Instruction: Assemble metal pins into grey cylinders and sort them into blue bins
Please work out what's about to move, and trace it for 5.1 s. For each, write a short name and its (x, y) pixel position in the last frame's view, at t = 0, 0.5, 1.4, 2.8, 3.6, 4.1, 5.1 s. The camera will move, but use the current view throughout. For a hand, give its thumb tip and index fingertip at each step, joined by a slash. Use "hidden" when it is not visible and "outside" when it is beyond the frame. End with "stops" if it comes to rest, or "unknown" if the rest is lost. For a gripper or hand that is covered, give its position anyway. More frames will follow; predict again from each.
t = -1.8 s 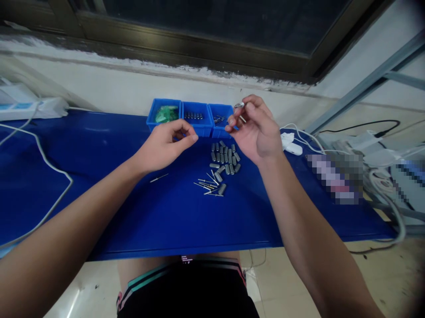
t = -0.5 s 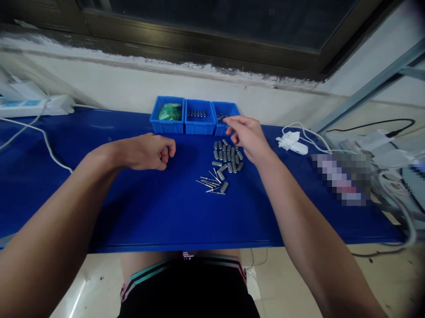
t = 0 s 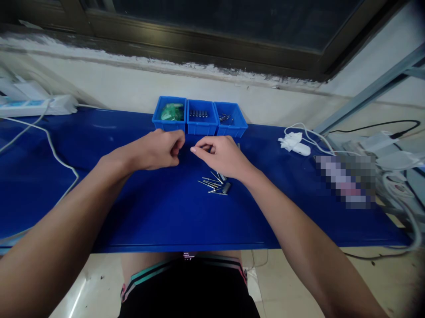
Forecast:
thin metal pin: hidden (197, 137) (214, 122) hidden hidden hidden hidden
thin metal pin: hidden hidden hidden hidden (205, 181) (201, 180) (203, 133)
left hand: (174, 159)/(177, 151) (197, 139)/(190, 136) (195, 126)/(192, 109) (195, 177)/(203, 179) (182, 162)/(187, 163) (190, 161)/(195, 155) (204, 133)/(200, 147)
right hand: (190, 149)/(194, 154) (192, 133)/(203, 149) (214, 123)/(219, 132) (235, 114)/(234, 125) (205, 172)/(209, 172) (206, 186)/(211, 185) (199, 139)/(202, 133)

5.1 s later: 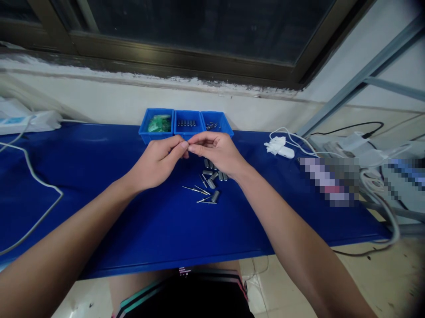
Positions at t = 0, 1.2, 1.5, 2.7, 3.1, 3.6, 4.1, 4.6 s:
thin metal pin: (188, 145) (230, 126) hidden hidden hidden hidden hidden hidden
thin metal pin: (191, 189) (191, 189) (199, 190) (187, 147) (205, 141) (229, 132) hidden hidden
left hand: (189, 144)/(186, 158) (191, 187)/(194, 183) (188, 188)/(190, 189) (184, 146)/(181, 149) (188, 144)/(184, 151) (200, 169)/(193, 166) (199, 172)/(195, 166) (197, 169)/(195, 163)
right hand: (184, 151)/(187, 144) (231, 119)/(238, 131) (231, 112)/(227, 114) (188, 147)/(186, 148) (187, 151)/(175, 138) (226, 113)/(236, 131) (221, 144)/(224, 149) (224, 145)/(223, 149)

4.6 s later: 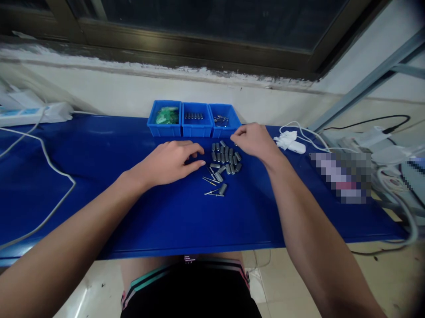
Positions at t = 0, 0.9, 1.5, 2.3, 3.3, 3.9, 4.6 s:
grey metal cylinder: hidden (198, 143) (202, 117) hidden hidden hidden hidden
left hand: (205, 162)/(203, 156) (202, 131)/(197, 149) (192, 122)/(193, 136) (191, 131)/(191, 138) (198, 140)/(197, 147) (198, 141)/(197, 145) (203, 147)/(201, 134)
right hand: (233, 138)/(231, 142) (193, 152)/(191, 137) (199, 125)/(198, 114) (191, 123)/(192, 126) (223, 140)/(223, 144) (225, 142)/(225, 143) (215, 135)/(218, 136)

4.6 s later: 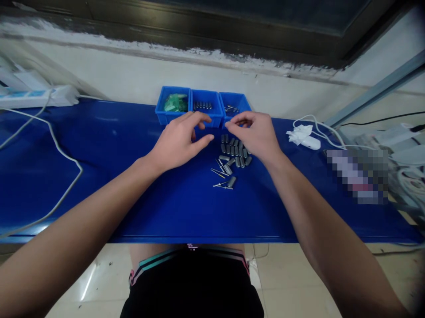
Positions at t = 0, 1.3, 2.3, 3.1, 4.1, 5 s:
grey metal cylinder: hidden (212, 133) (210, 123) (215, 134) (215, 129) hidden
left hand: (212, 137)/(211, 123) (216, 144)/(211, 127) (215, 128)/(206, 130) (222, 130)/(209, 137) (211, 127)/(204, 125) (200, 113)/(196, 121)
right hand: (225, 124)/(228, 126) (206, 125)/(207, 136) (213, 135)/(207, 118) (214, 138)/(214, 135) (212, 133)/(210, 130) (209, 113)/(205, 108)

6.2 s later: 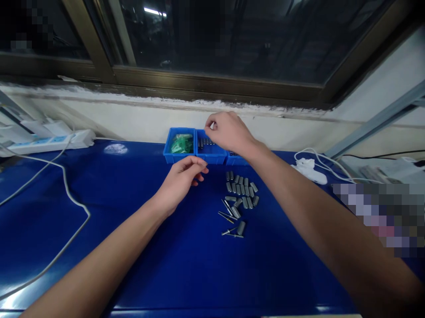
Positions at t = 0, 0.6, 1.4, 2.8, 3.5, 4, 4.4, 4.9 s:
grey metal cylinder: hidden hidden hidden (215, 173) (214, 174) (214, 175) (215, 174) (222, 156)
left hand: (208, 162)/(205, 167) (208, 164)/(204, 167) (207, 164)/(203, 167) (227, 178)/(212, 181) (221, 174)/(213, 178) (223, 175)/(212, 180) (223, 174)/(214, 178) (215, 167)/(213, 167)
right hand: (209, 131)/(204, 133) (230, 177)/(222, 178) (230, 176)/(224, 169) (218, 180)/(210, 167) (217, 179)/(209, 166) (217, 179)/(209, 166) (216, 180)/(209, 165) (222, 163)/(218, 151)

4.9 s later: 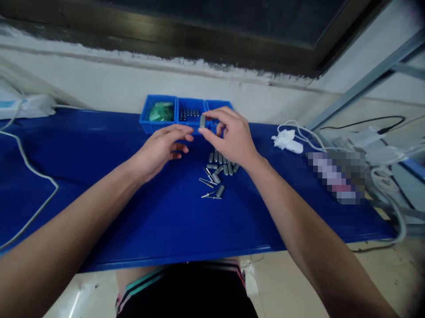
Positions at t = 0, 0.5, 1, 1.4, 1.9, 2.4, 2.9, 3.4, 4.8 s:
grey metal cylinder: (203, 121) (196, 111) hidden hidden hidden hidden hidden hidden hidden
left hand: (193, 130)/(193, 132) (189, 132)/(190, 134) (189, 133)/(191, 135) (189, 133)/(191, 136) (190, 134)/(192, 136) (192, 136)/(193, 138) (191, 134)/(192, 137) (191, 135)/(192, 137) (203, 142)/(189, 147)
right hand: (202, 128)/(199, 115) (195, 121)/(197, 116) (194, 121)/(197, 120) (193, 121)/(194, 120) (192, 118)/(193, 119) (201, 112)/(188, 113) (198, 119)/(185, 118) (200, 104)/(189, 105) (199, 145)/(188, 131)

